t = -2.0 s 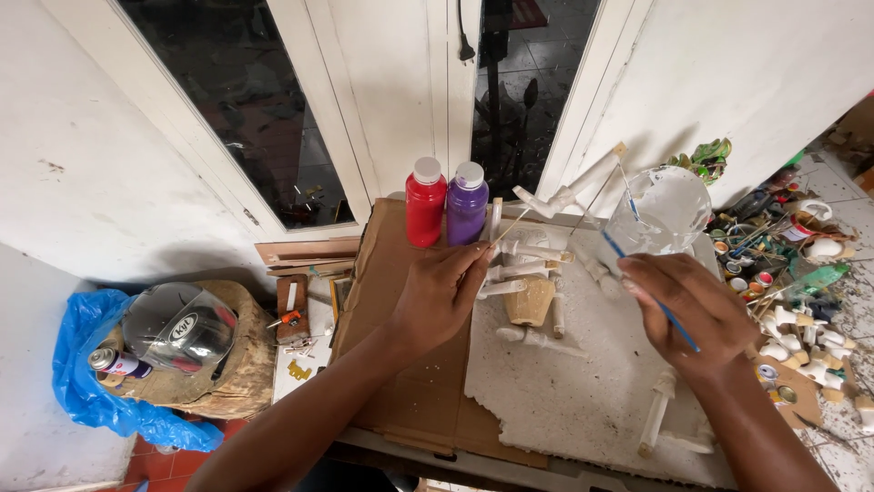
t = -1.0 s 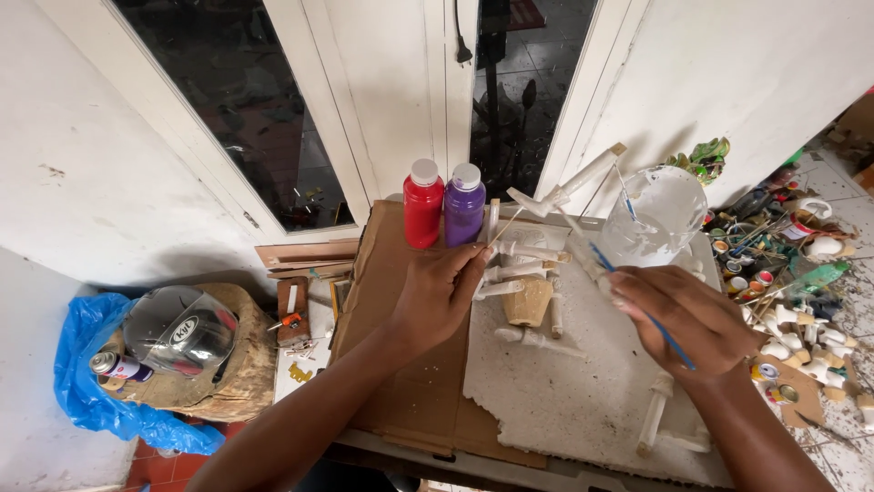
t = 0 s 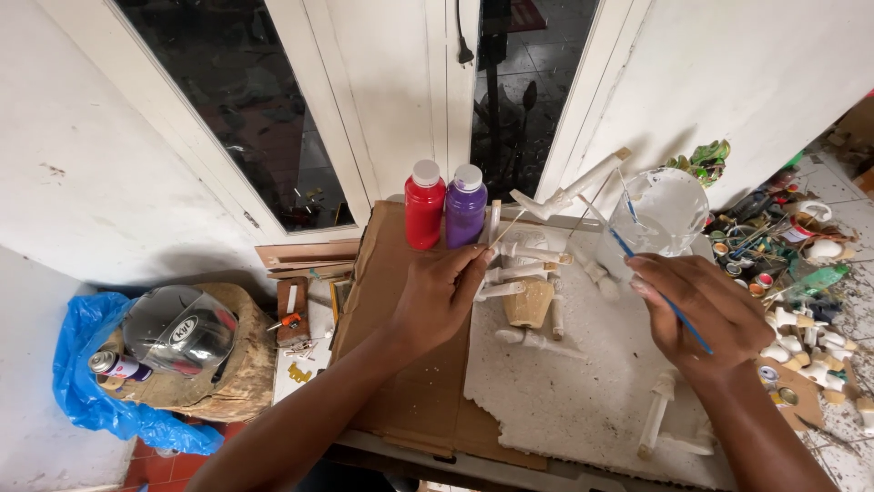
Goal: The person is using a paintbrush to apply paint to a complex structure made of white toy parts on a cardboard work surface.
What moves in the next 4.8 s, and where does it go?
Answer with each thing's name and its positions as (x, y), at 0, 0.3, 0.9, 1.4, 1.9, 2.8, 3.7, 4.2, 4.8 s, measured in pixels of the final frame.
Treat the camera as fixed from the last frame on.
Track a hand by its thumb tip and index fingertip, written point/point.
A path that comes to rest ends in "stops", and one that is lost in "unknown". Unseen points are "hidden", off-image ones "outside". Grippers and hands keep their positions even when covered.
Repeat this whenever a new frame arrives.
blue-handled paintbrush: (645, 272) (627, 282) (644, 280) (631, 284) (625, 288) (613, 277) (634, 270) (642, 266) (660, 240)
thin wooden skewer: (494, 242) (495, 242) (496, 242) (498, 244) (497, 245) (501, 252) (503, 256) stops
left hand: (488, 259)/(490, 266) (487, 260)/(491, 263) (487, 260)/(491, 262) (489, 261)/(491, 266) (490, 263)/(493, 267) (496, 267)/(483, 286) (497, 268)/(490, 282) (497, 270)/(488, 284) (499, 270)/(486, 288)
right hand: (640, 276)/(638, 268) (611, 292)/(619, 278) (639, 291)/(638, 278) (622, 295)/(625, 280) (612, 297)/(615, 282) (603, 286)/(607, 273) (630, 277)/(629, 264) (641, 272)/(636, 264) (663, 248)/(656, 243)

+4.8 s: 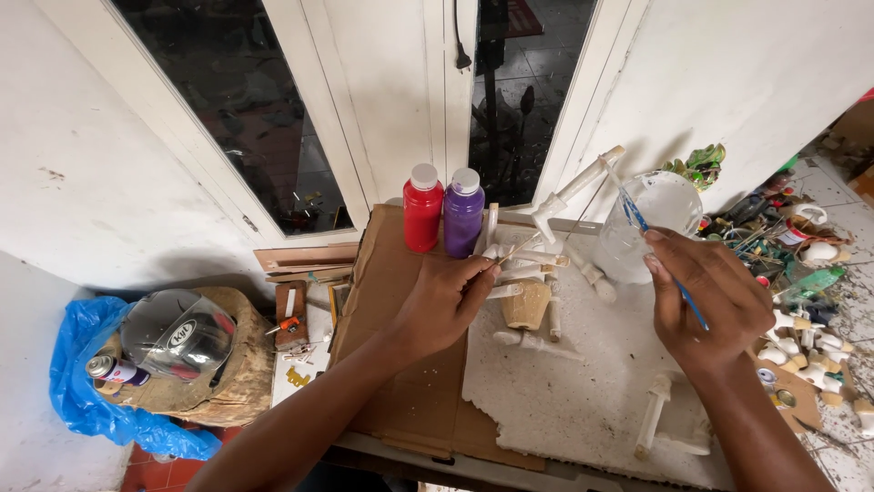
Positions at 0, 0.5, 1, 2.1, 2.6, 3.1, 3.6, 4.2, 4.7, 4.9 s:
blue-handled paintbrush: (654, 242) (655, 247) (656, 259) (665, 270) (640, 273) (646, 269) (702, 201) (669, 205) (667, 211) (667, 213)
thin wooden skewer: (501, 261) (501, 260) (500, 260) (496, 245) (495, 245) (494, 246) (485, 244) (488, 251) stops
white bent wooden puppet arm: (569, 191) (565, 190) (567, 192) (571, 194) (571, 197) (574, 200) (580, 224) (584, 243) stops
left hand: (497, 272)/(484, 290) (496, 271)/(481, 291) (495, 272)/(478, 291) (487, 263)/(493, 250) (485, 261)/(493, 249) (485, 262)/(491, 252) (472, 255)/(476, 249) stops
right hand: (658, 250)/(651, 245) (659, 257)/(652, 246) (648, 262)/(641, 258) (672, 283)/(659, 264) (641, 285)/(630, 270) (649, 279)/(635, 263) (681, 227)/(685, 214) (653, 229)/(654, 215) (651, 230)/(654, 222) (653, 231)/(653, 222)

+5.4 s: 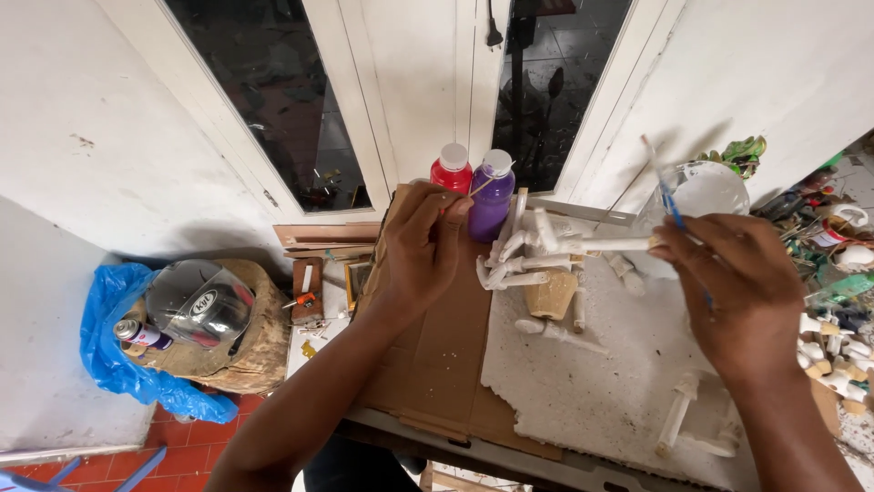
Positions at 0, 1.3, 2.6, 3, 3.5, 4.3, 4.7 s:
blue-handled paintbrush: (679, 223) (647, 239) (711, 207) (715, 212) (727, 215) stops
thin wooden skewer: (471, 194) (507, 215) (515, 224) (517, 224) (520, 229) (544, 267) (556, 272)
white bent wooden puppet arm: (589, 246) (536, 318) stops
left hand: (462, 200)/(466, 208) (495, 223)/(494, 223) (504, 231)/(500, 233) (505, 231)/(501, 233) (508, 237)/(504, 237) (535, 271)/(537, 265) (544, 279)/(544, 271)
right hand: (658, 249)/(662, 229) (627, 278)/(630, 249) (729, 224)/(717, 216) (728, 225)/(719, 215) (764, 213)/(758, 211) (642, 267)/(642, 263) (690, 287)/(691, 292)

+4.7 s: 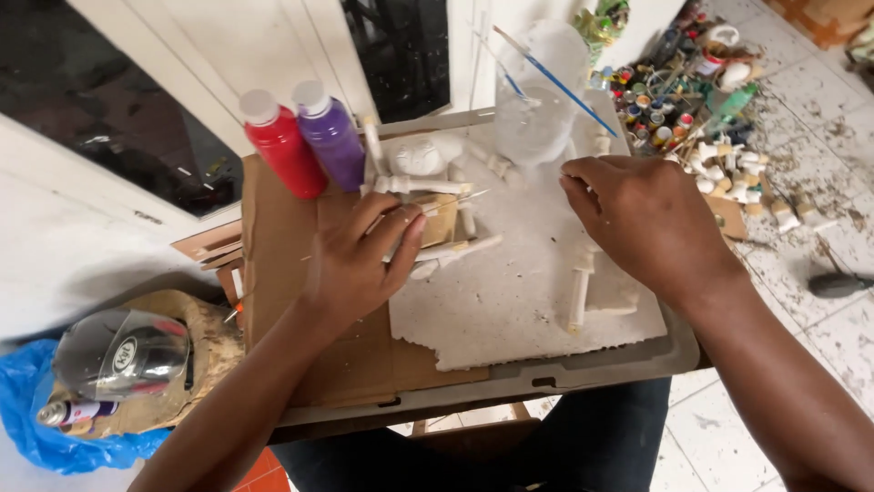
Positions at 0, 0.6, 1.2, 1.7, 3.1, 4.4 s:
thin wooden skewer: (427, 209) (448, 219) (441, 222) (446, 219) (463, 242) (430, 211)
white bent wooden puppet arm: (581, 193) (581, 193) (581, 193) (580, 198) (554, 206) (513, 184)
white wooden puppet limb with tan tip: (602, 142) (602, 142) (602, 142) (600, 169) (611, 198) (611, 198)
white bent wooden puppet arm: (582, 283) (582, 283) (582, 283) (582, 283) (528, 280) (497, 280)
white L-shaped wooden puppet arm: (630, 301) (630, 301) (630, 301) (630, 301) (562, 313) (534, 307)
left hand: (417, 220)/(415, 212) (438, 227)/(437, 221) (431, 230)/(432, 224) (433, 227)/(434, 220) (449, 246)/(447, 250) (421, 219)/(419, 212)
right hand: (567, 182)/(571, 187) (595, 235)/(605, 208) (592, 228)/(597, 214) (588, 236)/(595, 212) (559, 245)/(560, 223) (526, 222)/(523, 201)

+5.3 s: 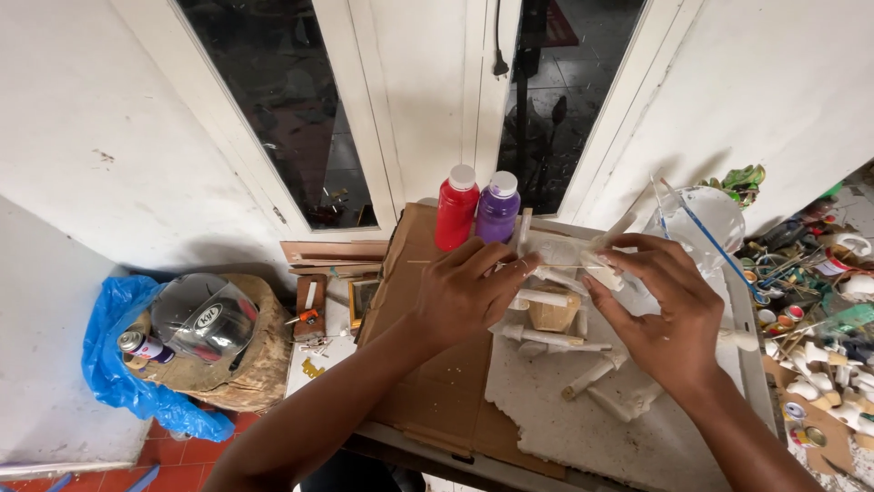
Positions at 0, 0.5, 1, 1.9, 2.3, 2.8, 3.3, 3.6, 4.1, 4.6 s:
thin wooden skewer: (533, 267) (535, 270) (534, 268) (536, 267) (539, 269) (535, 271) (530, 273) (517, 249) (518, 251) (541, 280)
white bent wooden puppet arm: (610, 235) (613, 236) (611, 237) (617, 236) (621, 232) (617, 234) (622, 233) (604, 230) (609, 230) (604, 274)
left hand: (519, 263)/(537, 259) (523, 271)/(530, 267) (524, 268)/(529, 266) (524, 267)/(533, 267) (529, 271)/(534, 269) (527, 273)/(533, 272) (528, 272)/(535, 274) (508, 252)/(509, 248) (507, 258)/(511, 249) (539, 292)/(539, 275)
right hand: (587, 277)/(600, 256) (588, 268)/(598, 246) (587, 269)/(597, 247) (593, 265)/(601, 246) (594, 264)/(599, 250) (592, 270)/(596, 255) (601, 266)/(595, 253) (693, 241)/(711, 218) (699, 244)/(733, 220) (596, 290)/(600, 265)

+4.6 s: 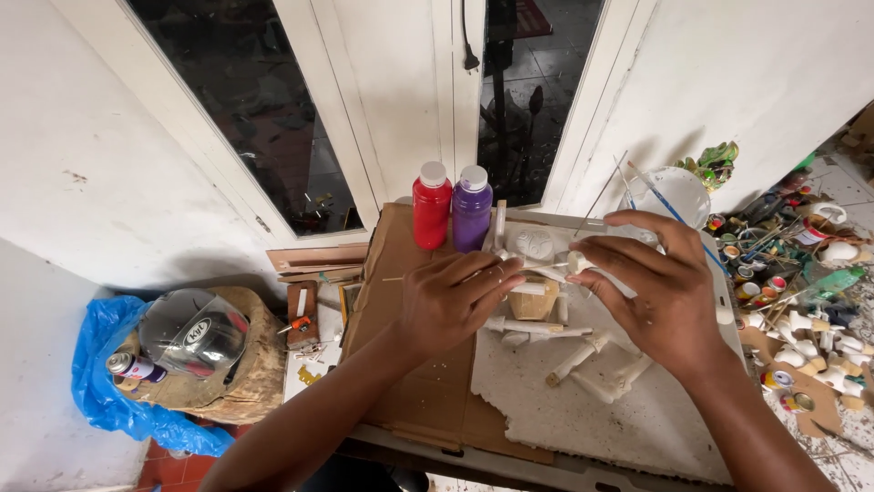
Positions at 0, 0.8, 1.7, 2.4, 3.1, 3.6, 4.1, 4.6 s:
blue-handled paintbrush: (677, 219) (677, 219) (677, 219) (696, 215) (702, 217) (702, 216) (777, 212) (717, 220)
thin wooden skewer: (519, 268) (519, 271) (499, 258) (502, 242) (506, 250) stops
white bent wooden puppet arm: (580, 258) (575, 262) (574, 238) (573, 206) (565, 186) (572, 192) stops
left hand: (519, 280)/(517, 264) (510, 268)/(518, 268) (497, 255)/(500, 247) (493, 254)/(498, 243) (496, 262)/(503, 251) stops
right hand: (574, 274)/(575, 249) (573, 277)/(570, 254) (586, 283)/(605, 223) (706, 222)/(707, 215) (713, 202)/(715, 218) (712, 205)/(718, 217) (818, 200)/(803, 209) (738, 207)/(731, 223)

